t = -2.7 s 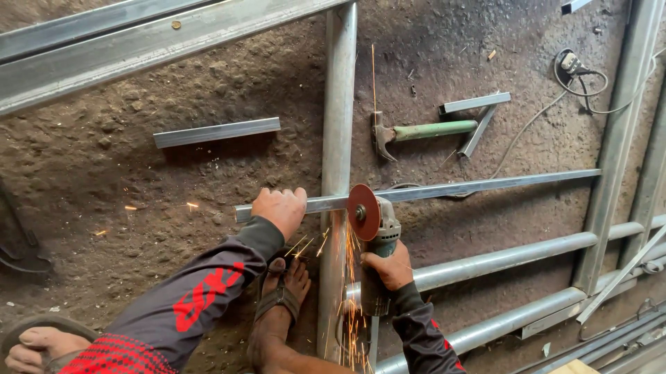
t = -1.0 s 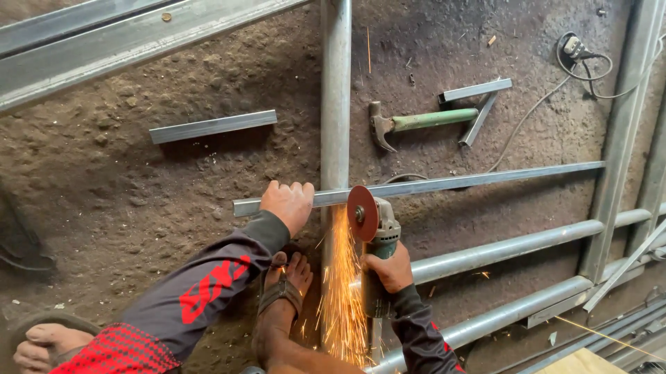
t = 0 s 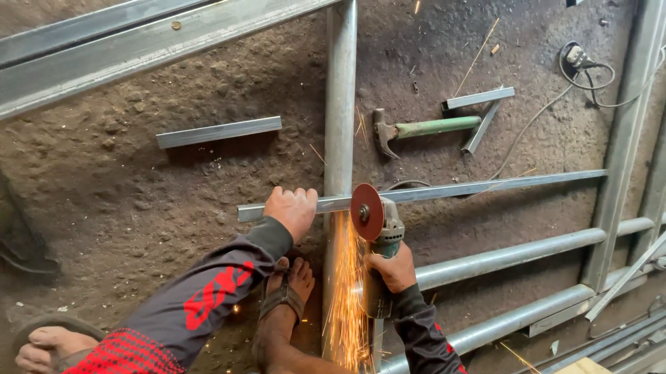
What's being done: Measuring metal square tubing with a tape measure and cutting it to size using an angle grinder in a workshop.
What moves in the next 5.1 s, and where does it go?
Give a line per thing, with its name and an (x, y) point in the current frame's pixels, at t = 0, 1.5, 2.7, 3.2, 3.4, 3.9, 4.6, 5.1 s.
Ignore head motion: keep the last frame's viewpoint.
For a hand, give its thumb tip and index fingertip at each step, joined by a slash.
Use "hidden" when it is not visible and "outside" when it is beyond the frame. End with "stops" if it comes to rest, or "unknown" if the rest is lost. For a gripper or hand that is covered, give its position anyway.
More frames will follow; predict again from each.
angle grinder with red disc: (384, 242) (385, 238) (384, 260) (386, 252) (386, 250) (385, 252) stops
left hand: (307, 205)/(305, 200) (317, 217)/(305, 200) (307, 211)/(309, 207) stops
right hand: (364, 254)/(376, 246) (366, 254)/(379, 245) (365, 274)/(377, 265) (363, 266)/(377, 256) (364, 264)/(378, 254) (364, 265)/(379, 254) (364, 269)/(376, 260) (364, 270)/(376, 260)

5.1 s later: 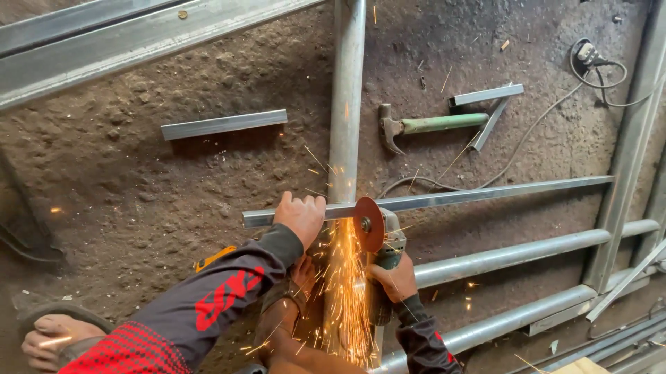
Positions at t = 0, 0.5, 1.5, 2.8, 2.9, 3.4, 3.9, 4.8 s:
angle grinder with red disc: (386, 253) (392, 266) (388, 252) (387, 249) (385, 250) (383, 253) (400, 267) (435, 277)
long square metal tube: (429, 199) (429, 197) (428, 199) (428, 198) (427, 198) (425, 200) (489, 194) (489, 194)
short square metal tube piece: hidden hidden hidden hidden hidden hidden (253, 145) (226, 133)
left hand: (310, 211)/(313, 207) (317, 197)/(316, 194) (314, 199)/(314, 197) (313, 198)/(314, 197) (313, 199)/(313, 197) (320, 202)/(312, 199) (271, 138)/(271, 125) (394, 294)/(372, 278)
right hand: (368, 267)/(380, 259) (380, 277)/(387, 265) (366, 267)/(380, 257) (367, 265)/(380, 256) (367, 266)/(379, 257) (360, 266)/(376, 255) (390, 277)/(395, 266) (440, 271)/(428, 261)

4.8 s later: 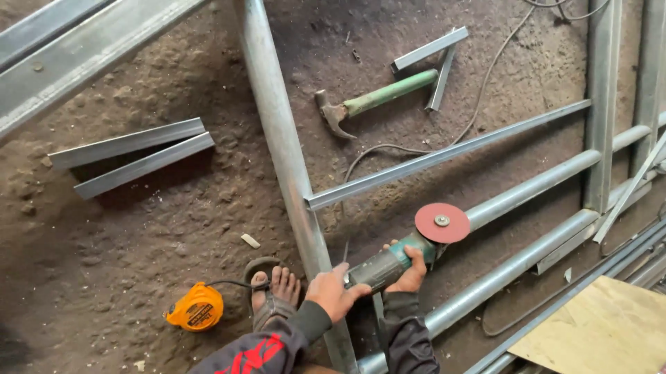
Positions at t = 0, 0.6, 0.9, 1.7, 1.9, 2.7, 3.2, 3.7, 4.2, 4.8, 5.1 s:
angle grinder with red disc: (402, 257) (397, 219) (398, 216) (388, 234) stops
long square metal tube: (451, 153) (409, 146) (350, 170) (324, 202) (324, 202) (324, 202) (335, 183) (342, 173) (332, 177) (326, 179) (326, 179)
orange tape measure: (197, 309) (197, 309) (197, 309) (237, 273) (238, 261) (362, 214) (352, 203) (341, 190) (344, 194) (339, 195) (336, 196)
small white chalk piece: (250, 240) (250, 240) (250, 240) (250, 240) (250, 240) (250, 240) (250, 240) (250, 240) (249, 226) (247, 202) (249, 203)
left hand: (365, 284)/(343, 273) (297, 183)/(291, 187) (173, 202)/(170, 201) (253, 305)/(223, 270) (214, 282)/(195, 274) (81, 247)/(54, 243) (237, 198)/(229, 183) (229, 194)/(219, 195) (235, 193)/(226, 194) (224, 186)/(224, 194) (226, 185)/(225, 194)
right hand: (409, 246)/(398, 238) (408, 208)/(401, 208) (392, 202)/(401, 213) (233, 303)/(202, 258) (239, 250)/(214, 252) (330, 196)/(342, 189) (329, 173)/(348, 169) (318, 196)/(339, 179) (244, 264)/(239, 259) (248, 205)/(249, 202) (251, 204)/(252, 202)

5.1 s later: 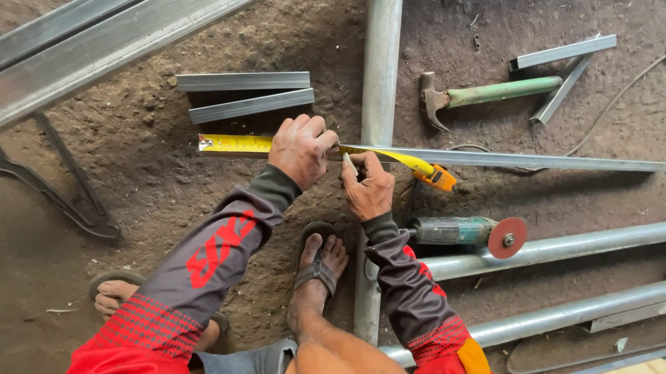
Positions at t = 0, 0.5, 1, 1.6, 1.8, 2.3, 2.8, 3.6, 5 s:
angle grinder with red disc: (466, 232) (466, 232) (466, 232) (466, 232) (466, 232) (472, 233) (502, 266) (441, 256) (429, 240)
long square metal tube: (433, 157) (433, 155) (444, 158) (453, 160) (452, 164) (473, 180) (490, 181) (473, 193) (465, 190)
small white chalk piece: (347, 160) (346, 160) (321, 219) (337, 218) (337, 218) (337, 218) (337, 218) hidden hidden
left hand: (328, 137)/(325, 145) (332, 136)/(324, 145) (334, 141)/(327, 148) (316, 168)/(313, 134) (300, 170)/(294, 153) (337, 197)/(345, 169) (422, 317)/(419, 255) (346, 196)/(344, 193) (360, 199)/(362, 187)
right hand: (347, 161)/(348, 160) (345, 162)/(348, 160) (341, 214)/(345, 200) (435, 190)/(458, 169) (439, 201)/(456, 183) (456, 225)/(462, 241) (475, 273)/(471, 242) (424, 268)/(432, 248) (409, 254)/(423, 248)

